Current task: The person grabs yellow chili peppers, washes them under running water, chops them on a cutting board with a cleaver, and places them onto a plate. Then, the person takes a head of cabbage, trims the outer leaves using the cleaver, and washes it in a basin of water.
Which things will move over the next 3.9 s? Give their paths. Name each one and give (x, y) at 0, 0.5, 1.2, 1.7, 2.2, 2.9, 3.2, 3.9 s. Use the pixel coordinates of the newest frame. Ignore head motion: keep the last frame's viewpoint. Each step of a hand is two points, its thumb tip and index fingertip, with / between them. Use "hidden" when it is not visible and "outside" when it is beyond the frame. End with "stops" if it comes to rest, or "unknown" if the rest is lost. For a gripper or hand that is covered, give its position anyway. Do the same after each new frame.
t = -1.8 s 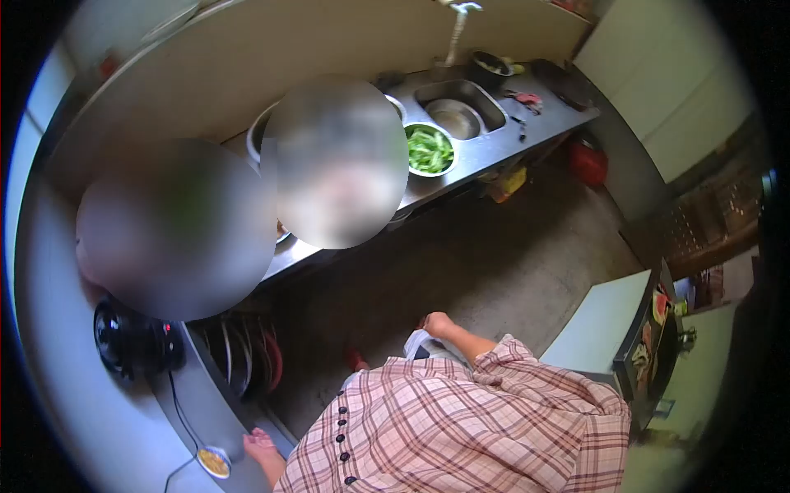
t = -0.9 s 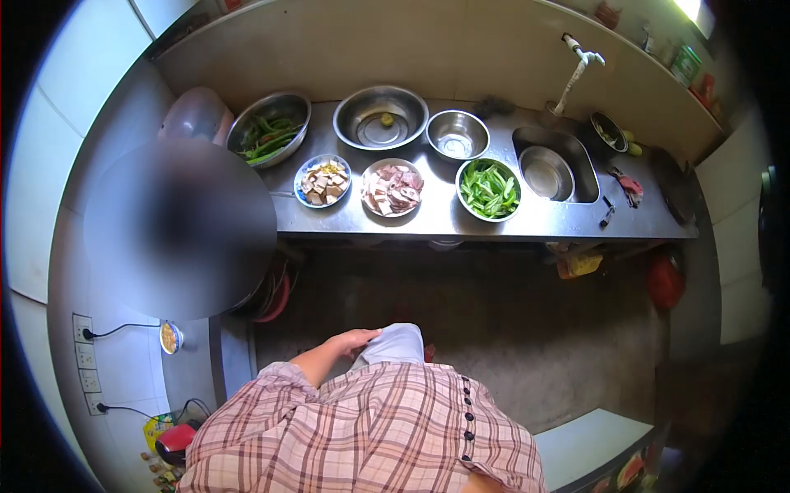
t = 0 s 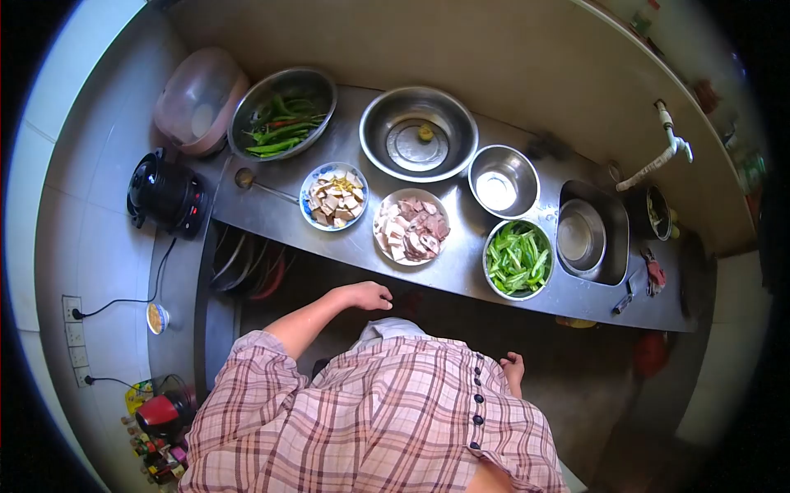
left hand: (388, 308)/(389, 297) (384, 265)/(386, 263) (385, 259)/(386, 251) (346, 248)/(334, 235) (375, 267)/(375, 261) (468, 314)/(474, 297) (474, 323)/(479, 313) (384, 202)/(387, 210)
right hand: (505, 364)/(508, 352) (508, 369)/(512, 364) (510, 372)/(513, 368) (504, 370)/(506, 368) (506, 370)/(506, 368) (499, 374)/(498, 374) stops

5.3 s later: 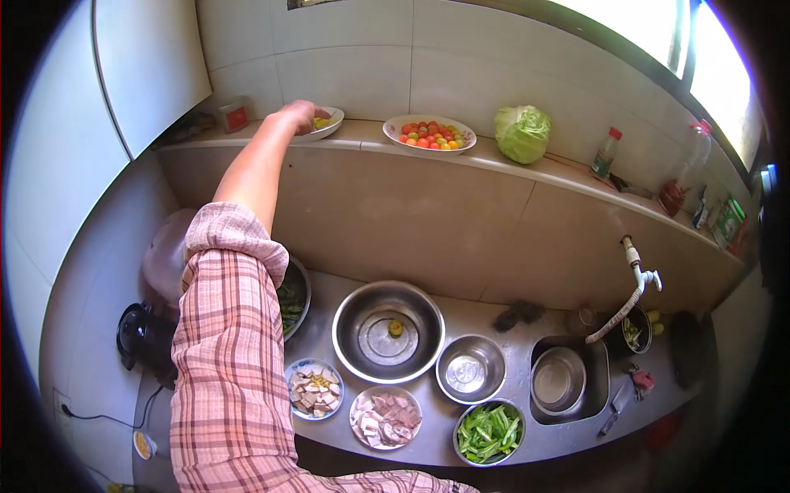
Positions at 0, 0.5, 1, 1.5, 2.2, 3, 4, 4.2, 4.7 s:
bunch of yellow chili peppers: (321, 122) (327, 118) (301, 85) (300, 94) (330, 108) (333, 87) (561, 357) (568, 349) (584, 347)
left hand: (301, 132)/(329, 116) (319, 123)/(326, 117) (311, 91)/(310, 84) (301, 78)/(306, 80) (332, 119)/(322, 115) (341, 80)/(346, 87) (566, 357)/(567, 360) (572, 347)/(574, 350) (588, 346)/(588, 344)

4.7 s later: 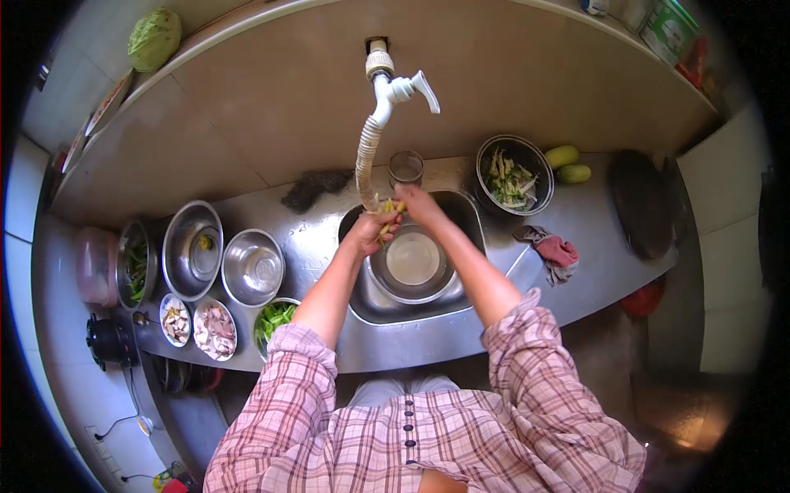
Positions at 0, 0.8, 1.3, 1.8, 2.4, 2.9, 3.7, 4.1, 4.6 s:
bunch of yellow chili peppers: (390, 214) (393, 221) (394, 218) (394, 222) (396, 230) (378, 234) (389, 230) (389, 233) (386, 217)
left hand: (396, 212)/(398, 209) (396, 228)/(398, 233) (389, 211)/(391, 225) (389, 219)/(388, 221) (390, 231)/(395, 229) (375, 213)/(380, 224) (383, 215)/(392, 213) (378, 213)/(387, 212) (380, 190)/(388, 199)
right hand: (394, 187)/(393, 192) (387, 210)/(382, 214) (394, 202)/(386, 209) (389, 206)/(385, 210) (398, 210)/(391, 213) (417, 206)/(410, 208) (396, 228)/(390, 213) (403, 214)/(397, 203) (425, 78)/(413, 91)

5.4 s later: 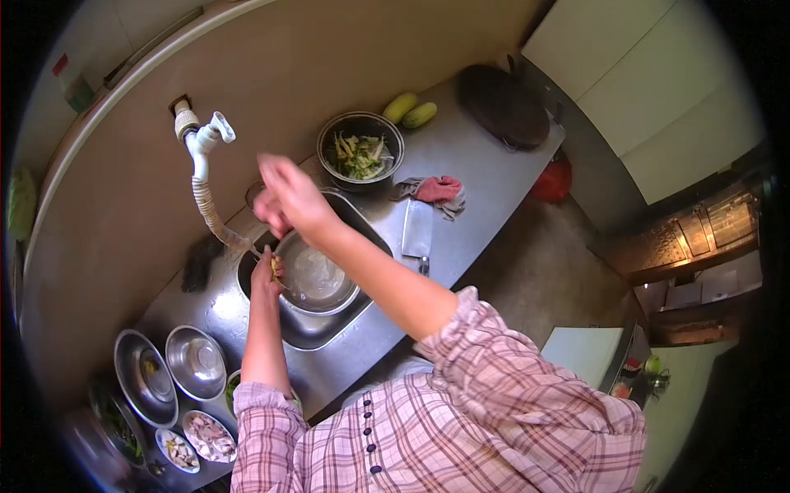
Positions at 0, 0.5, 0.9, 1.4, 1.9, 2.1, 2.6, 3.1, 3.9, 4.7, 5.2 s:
bunch of yellow chili peppers: (274, 267) hidden hidden hidden hidden hidden (511, 111) (517, 107) stops
steel cleaver: (417, 233) (419, 234) (459, 238) (541, 222) (543, 185) (543, 171) (540, 141) (540, 122) (529, 97) stops
left hand: (264, 242)/(271, 255) (273, 273)/(274, 267) (276, 301)/(271, 300) (274, 246)/(269, 245) (336, 209)/(338, 211) (355, 190)/(350, 193) (510, 113)/(509, 109) (518, 114)/(514, 100) (519, 124)/(517, 121) (513, 122)/(515, 129) (506, 135)/(507, 137)
right hand: (263, 170)/(258, 166) (418, 277)/(435, 265) (481, 275)/(484, 270) (561, 243)/(562, 245) (565, 200)/(566, 204) (564, 181)/(565, 184) (561, 152)/(561, 157) (560, 129)/(562, 133) (545, 105)/(544, 101) (527, 121)/(527, 124) (523, 112)/(521, 111)

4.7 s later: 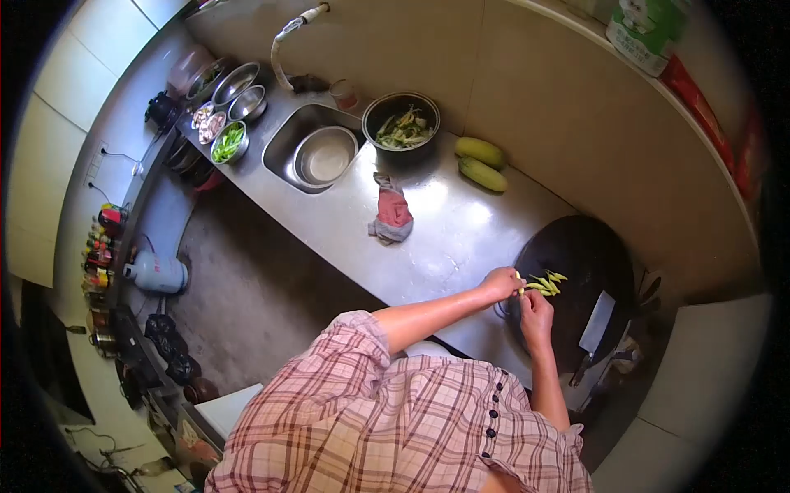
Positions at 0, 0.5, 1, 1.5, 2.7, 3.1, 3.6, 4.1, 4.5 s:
bunch of yellow chili peppers: (544, 285) (548, 282) (550, 280) (561, 285) (549, 278) (549, 279) (541, 276) (500, 289) (504, 275)
left hand: (525, 283)/(516, 290) (499, 277)/(500, 281) (528, 280)/(524, 288) (526, 312)/(515, 316) (527, 299)/(521, 304) (527, 292)/(518, 299) (526, 276)/(521, 277) (509, 269)/(508, 275) (514, 280)/(508, 283)
right hand: (524, 295)/(522, 299) (547, 295)/(549, 292) (548, 292)/(549, 293) (527, 318)/(529, 314) (533, 289)/(534, 290) (530, 285)/(531, 286) (535, 277)/(537, 279) (546, 280)/(552, 275) (550, 278)/(553, 281)

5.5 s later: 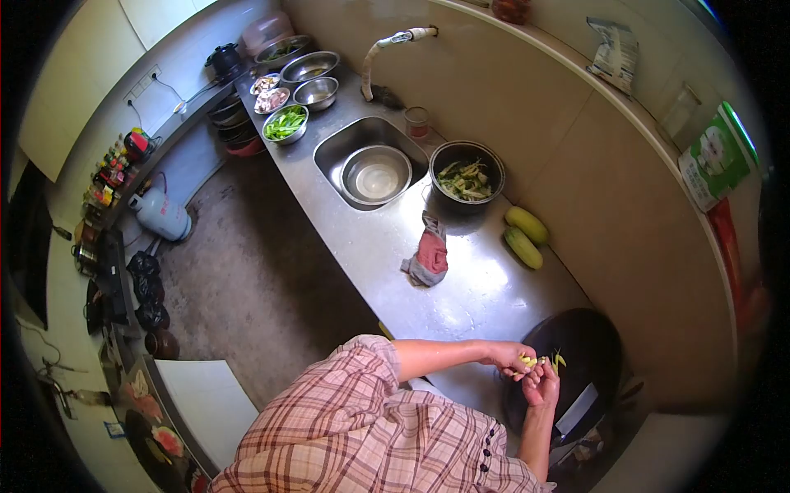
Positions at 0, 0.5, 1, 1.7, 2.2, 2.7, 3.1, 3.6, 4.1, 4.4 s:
bunch of yellow chili peppers: (527, 364) (507, 363) (504, 336) (516, 344) (528, 350) (515, 338) (519, 342) (518, 356) (531, 356) (531, 348)
left hand: (529, 372)/(530, 371) (524, 355)/(522, 357) (513, 345)/(507, 343) (523, 352)/(520, 355) (531, 353)/(524, 355) (516, 346)/(519, 344) (520, 351)/(518, 349) (527, 354)/(524, 358) (538, 357)/(533, 365) (538, 345)/(536, 351)
right hand: (548, 362)/(546, 365) (576, 360)/(570, 367) (568, 360)/(569, 362) (563, 350)/(566, 350) (536, 347)/(538, 351) (565, 363)/(564, 361) (538, 350)/(546, 359) (530, 355)/(529, 358) (548, 360)/(545, 362) (556, 345)/(551, 348)

